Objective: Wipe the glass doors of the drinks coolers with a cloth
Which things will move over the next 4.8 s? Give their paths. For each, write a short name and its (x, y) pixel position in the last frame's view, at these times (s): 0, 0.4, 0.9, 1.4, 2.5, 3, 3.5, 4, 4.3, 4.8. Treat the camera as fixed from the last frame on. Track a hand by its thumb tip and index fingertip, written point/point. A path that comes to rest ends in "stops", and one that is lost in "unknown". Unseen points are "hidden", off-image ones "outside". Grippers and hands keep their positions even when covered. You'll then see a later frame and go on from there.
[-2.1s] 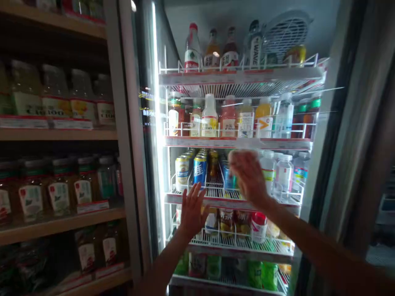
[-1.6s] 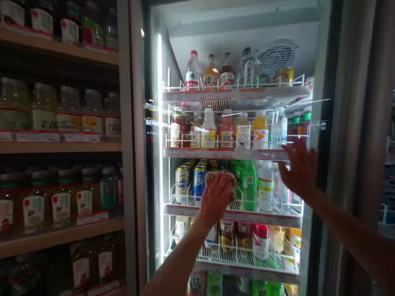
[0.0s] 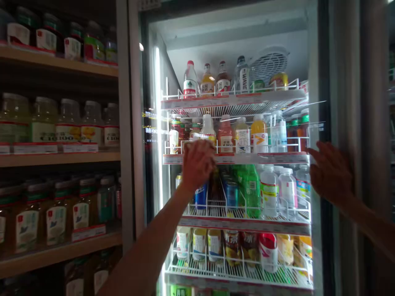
small pale wiping cloth: (200, 148) (218, 158) (229, 162) (207, 173) (163, 179) (161, 176) (155, 196) (170, 188) (178, 175) (194, 143)
left hand: (214, 163)/(217, 153) (223, 171)/(228, 161) (228, 175)/(234, 165) (212, 189)/(217, 180) (186, 190)/(187, 179) (185, 189)/(185, 177) (175, 206)/(174, 193) (188, 207)/(190, 197) (192, 191)/(192, 180) (205, 159)/(207, 148)
right hand: (309, 165)/(307, 148) (307, 168)/(308, 150) (308, 168)/(309, 151) (309, 168)/(308, 151) (310, 169)/(309, 151) (311, 170)/(310, 152) (313, 172)/(312, 154) (312, 175)/(314, 157) stops

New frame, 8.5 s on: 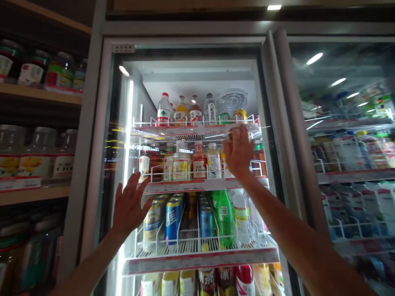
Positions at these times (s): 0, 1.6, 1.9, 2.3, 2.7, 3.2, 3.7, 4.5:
small pale wiping cloth: (235, 136) (235, 180) (259, 159) (254, 158) (241, 173) (267, 174) (253, 184) (242, 173)
right hand: (226, 146)/(227, 130) (234, 196)/(228, 182) (251, 172)/(257, 155) (245, 170)/(243, 160) (234, 188)/(230, 178) (257, 189)/(255, 177) (243, 196)/(243, 184) (234, 186)/(232, 176)

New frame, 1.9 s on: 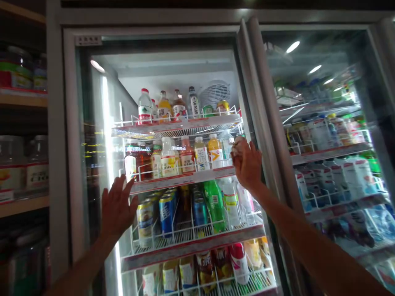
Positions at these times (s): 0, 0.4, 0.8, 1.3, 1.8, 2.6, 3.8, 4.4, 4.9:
small pale wiping cloth: (239, 148) (235, 148) (224, 163) (248, 161) (236, 172) (226, 163) (186, 198) (225, 158) (224, 158)
right hand: (234, 161)/(237, 145) (228, 160)/(226, 150) (219, 177)/(215, 169) (240, 176)/(237, 165) (228, 184)/(227, 173) (219, 176)/(217, 166) (194, 210)/(186, 204) (219, 169)/(215, 160) (217, 172)/(213, 163)

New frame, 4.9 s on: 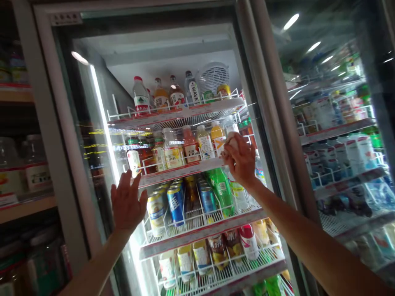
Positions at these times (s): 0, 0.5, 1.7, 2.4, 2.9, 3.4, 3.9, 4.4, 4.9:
small pale wiping cloth: (231, 143) (223, 139) (190, 189) (155, 175) (158, 167) (188, 184) (179, 193) (164, 198) (137, 182)
left hand: (146, 191)/(139, 173) (146, 191)/(140, 173) (148, 190)/(141, 175) (164, 212)/(157, 233) (155, 177)/(153, 165) (183, 192)/(188, 180) (172, 204)/(181, 192) (161, 215)/(168, 204) (145, 202)/(145, 187)
right hand: (225, 158)/(220, 149) (219, 150)/(219, 133) (200, 195)/(187, 190) (161, 195)/(158, 172) (215, 143)/(214, 123) (217, 142)/(215, 127) stops

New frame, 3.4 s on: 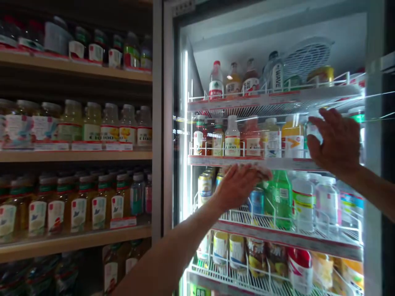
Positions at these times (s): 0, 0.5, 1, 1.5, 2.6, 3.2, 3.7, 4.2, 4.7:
small pale wiping cloth: (256, 173) (240, 179) (225, 180) (206, 157) (205, 159) (224, 225) (231, 224) (244, 215) (255, 208)
left hand: (248, 181)/(255, 170) (231, 187)/(242, 180) (220, 194)/(228, 186) (209, 176)/(211, 164) (209, 179)/(215, 168) (218, 225)/(228, 223) (223, 225)/(233, 223) (236, 219)/(248, 219) (245, 215)/(258, 213)
right hand: (307, 136)/(307, 118) (309, 136)/(308, 118) (310, 136)/(307, 118) (310, 136)/(308, 119) (312, 136)/(310, 119) (316, 149)/(315, 128) (316, 151)/(316, 132) (318, 151)/(316, 133) (320, 155)/(319, 137)

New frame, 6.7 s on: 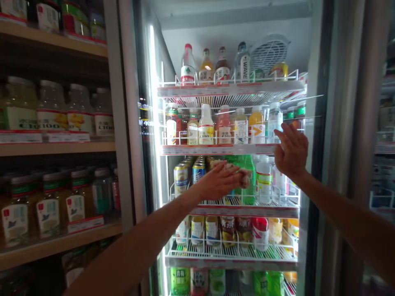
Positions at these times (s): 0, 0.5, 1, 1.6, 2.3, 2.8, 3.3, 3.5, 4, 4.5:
small pale wiping cloth: (238, 175) (233, 183) (218, 188) (168, 157) (198, 200) (216, 159) (217, 160) (213, 161) (243, 156) (276, 150)
left hand: (228, 180)/(240, 177) (226, 190)/(237, 187) (211, 197)/(221, 192) (176, 177)/(181, 167) (189, 202)/(199, 196) (212, 168)/(220, 160) (222, 171)/(225, 152) (196, 164)/(194, 147) stops
right hand: (276, 145)/(274, 130) (275, 145)/(274, 131) (277, 144)/(275, 132) (277, 145)/(275, 132) (276, 146)/(275, 132) (276, 146)/(275, 133) (223, 167)/(223, 148) (210, 169)/(213, 154) unknown

